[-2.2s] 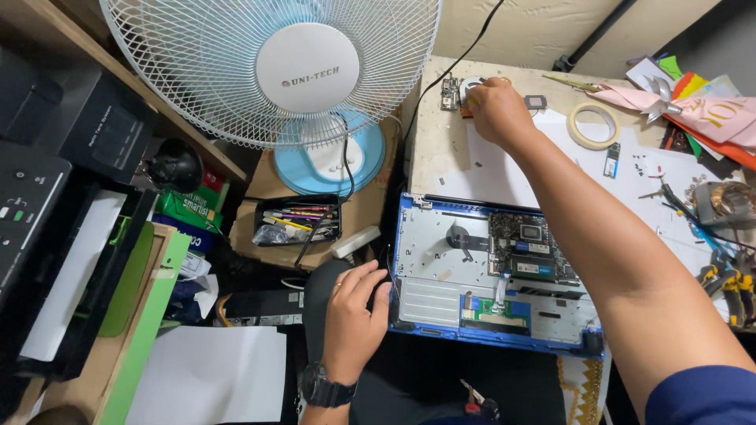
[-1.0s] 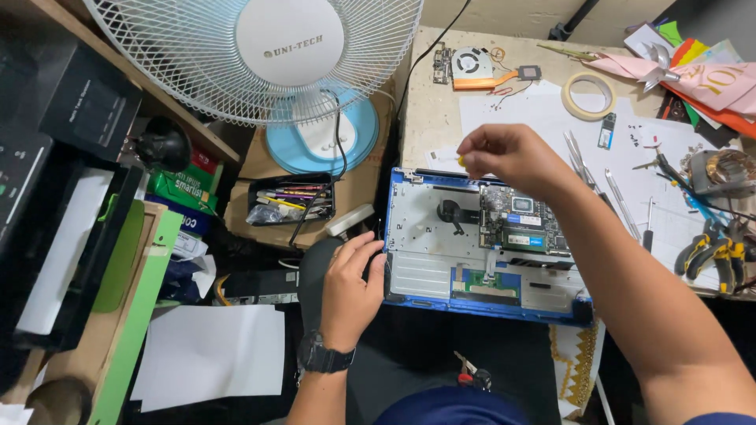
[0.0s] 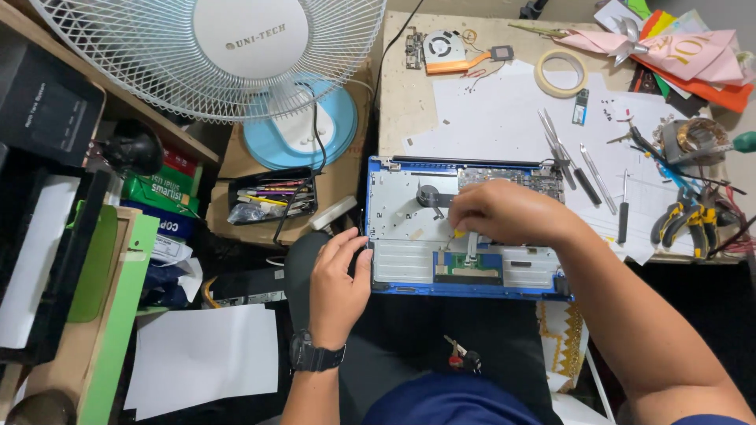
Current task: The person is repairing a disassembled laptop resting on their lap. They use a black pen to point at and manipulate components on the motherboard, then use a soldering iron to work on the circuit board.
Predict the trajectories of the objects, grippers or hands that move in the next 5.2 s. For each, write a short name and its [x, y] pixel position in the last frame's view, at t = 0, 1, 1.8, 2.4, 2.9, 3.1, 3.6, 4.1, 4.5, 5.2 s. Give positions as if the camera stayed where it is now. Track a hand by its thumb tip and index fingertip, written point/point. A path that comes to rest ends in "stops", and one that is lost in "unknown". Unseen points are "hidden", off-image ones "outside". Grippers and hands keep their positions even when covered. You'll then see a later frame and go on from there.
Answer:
yellow coin-cell battery with wire: [458, 234] [438, 263] stops
small narrow circuit board: [413, 50] [413, 50] [413, 50] [413, 50] [417, 38] [418, 36] [437, 38] [386, 173] [365, 191] [360, 200]
left hand: [368, 251]/[365, 239] [379, 253]/[377, 237] [388, 255]/[359, 226] [389, 257]/[358, 222] [388, 256]/[358, 223] [388, 256]/[358, 222] [387, 250]/[354, 219] [365, 236]/[337, 212] [350, 211]/[341, 194] [350, 208]/[347, 191]
right hand: [461, 226]/[454, 225] [439, 258]/[433, 254] [458, 59]/[456, 54] [451, 58]/[440, 27] [419, 70]/[412, 14] [417, 67]/[413, 8] [436, 73]/[448, 7] [397, 204]/[404, 144] [377, 216]/[374, 174] [372, 220]/[368, 186]

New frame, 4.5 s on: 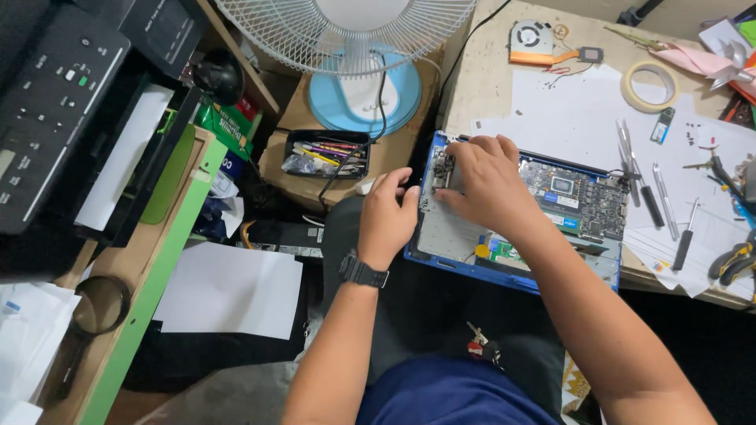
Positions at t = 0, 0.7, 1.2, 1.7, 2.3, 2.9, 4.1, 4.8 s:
left hand: [415, 188]/[409, 169] [414, 185]/[413, 169] [417, 190]/[413, 171] [421, 192]/[417, 171] [429, 195]/[425, 165] [431, 188]/[427, 164] [432, 180]/[433, 157] [445, 188]/[433, 148]
right hand: [441, 198]/[450, 156] [435, 201]/[440, 167] [435, 201]/[439, 167] [462, 184]/[452, 163] [448, 199]/[445, 167] [443, 198]/[442, 164] [444, 191]/[441, 175] [470, 158]/[456, 146]

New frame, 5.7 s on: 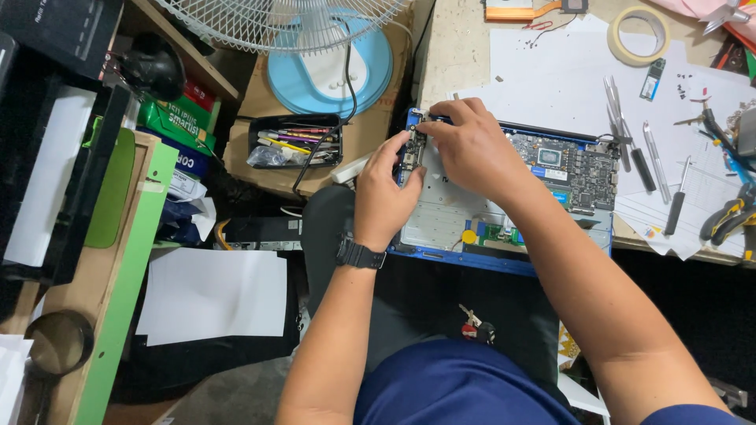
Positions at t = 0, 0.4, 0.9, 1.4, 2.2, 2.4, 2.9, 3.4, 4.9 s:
small narrow circuit board: [412, 151] [414, 152] [412, 152] [414, 149] [413, 139] [414, 136] [418, 141] [419, 132] [423, 134]
black-handled screwdriver: [641, 165] [641, 165] [641, 165] [641, 165] [641, 165] [641, 165] [656, 170] [666, 155] [673, 189]
left hand: [422, 169]/[407, 132] [420, 171]/[412, 146] [409, 172]/[402, 141] [404, 174]/[405, 157] [413, 179]/[416, 154] [417, 181]/[424, 157] [429, 189]/[435, 163] [425, 164]/[426, 143] [441, 158]/[439, 150]
right hand: [444, 144]/[421, 128] [439, 149]/[419, 130] [439, 155]/[418, 141] [441, 165]/[413, 154] [431, 161]/[422, 139] [443, 158]/[440, 122] [650, 167]/[649, 159] [676, 177]/[679, 165] [681, 203]/[683, 198]

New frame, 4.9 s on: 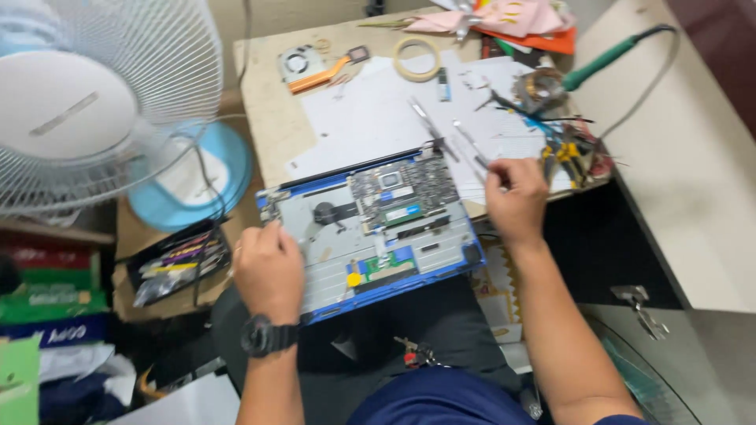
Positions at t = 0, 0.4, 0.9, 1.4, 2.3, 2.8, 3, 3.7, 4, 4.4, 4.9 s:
small narrow circuit board: [269, 210] [271, 211] [258, 231] stops
black precision screwdriver with thin shaft: hidden [510, 185] [471, 171] [425, 155] [247, 108] [301, 119] [319, 135] [330, 116] [330, 128] [335, 79] [347, 101]
black-handled screwdriver: [484, 163] [471, 174] stops
left hand: [283, 232]/[279, 225] [288, 232]/[278, 223] [414, 251]/[412, 234] [413, 264]/[411, 241] [244, 281]/[235, 268] [241, 290]/[234, 276] [248, 292]/[241, 278] [272, 294]/[265, 280] [273, 295]/[268, 282] [266, 298]/[260, 285] [269, 298]/[263, 287]
right hand: [495, 172]/[493, 168] [501, 179]/[502, 174] [504, 176]/[507, 167] [435, 175]/[423, 146] [259, 110]/[266, 107] [311, 129]/[321, 125] [328, 141]/[334, 135] [333, 134]/[337, 136] [336, 143]/[341, 135] [333, 104]/[330, 105] [334, 123]/[335, 116]

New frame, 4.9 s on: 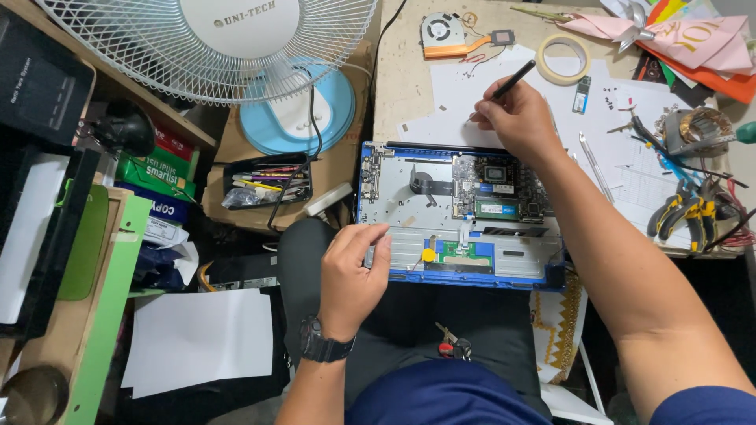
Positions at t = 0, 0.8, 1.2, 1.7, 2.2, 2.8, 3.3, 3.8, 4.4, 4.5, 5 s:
black precision screwdriver with thin shaft: [507, 86] [500, 91] [476, 113] [516, 84] [416, 96] [370, 134] [367, 134] [369, 129] [357, 132] [357, 131] [361, 120]
left hand: [387, 238]/[385, 226] [387, 239]/[385, 228] [388, 240]/[386, 228] [381, 236]/[379, 224] [344, 167]/[341, 156] [370, 175]/[361, 157] [370, 175]/[361, 158] [370, 162]/[364, 149] [371, 166]/[358, 146] [372, 166]/[364, 161] [373, 167]/[365, 160]
right hand: [482, 104]/[486, 98] [479, 110]/[482, 106] [471, 122]/[470, 116] [485, 101]/[490, 97] [394, 121]/[396, 115] [368, 149]/[363, 146] [363, 151]/[362, 145] [361, 152]/[375, 146] [357, 127]/[338, 111] [357, 126]/[338, 112] [358, 132]/[347, 107]

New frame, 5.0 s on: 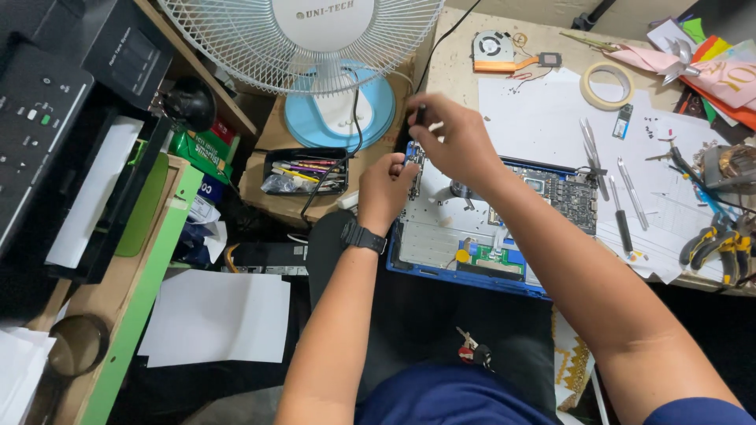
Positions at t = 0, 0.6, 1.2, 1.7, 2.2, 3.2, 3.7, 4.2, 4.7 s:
black precision screwdriver with thin shaft: [419, 118] [508, 46] [442, 73] [447, 78] [455, 79] [490, 39] [491, 60] [494, 65] [485, 66]
left hand: [416, 167]/[407, 161] [416, 167]/[407, 154] [353, 186]/[350, 180] [350, 203]/[347, 199] [357, 205]/[356, 204] stops
right hand: [414, 129]/[408, 105] [495, 67]/[495, 62] [454, 77]/[459, 80] [452, 89]/[459, 86] [453, 93]/[462, 91] [482, 60]/[477, 58] [468, 75]/[465, 79] [468, 80]/[473, 76] [465, 82]/[469, 78]

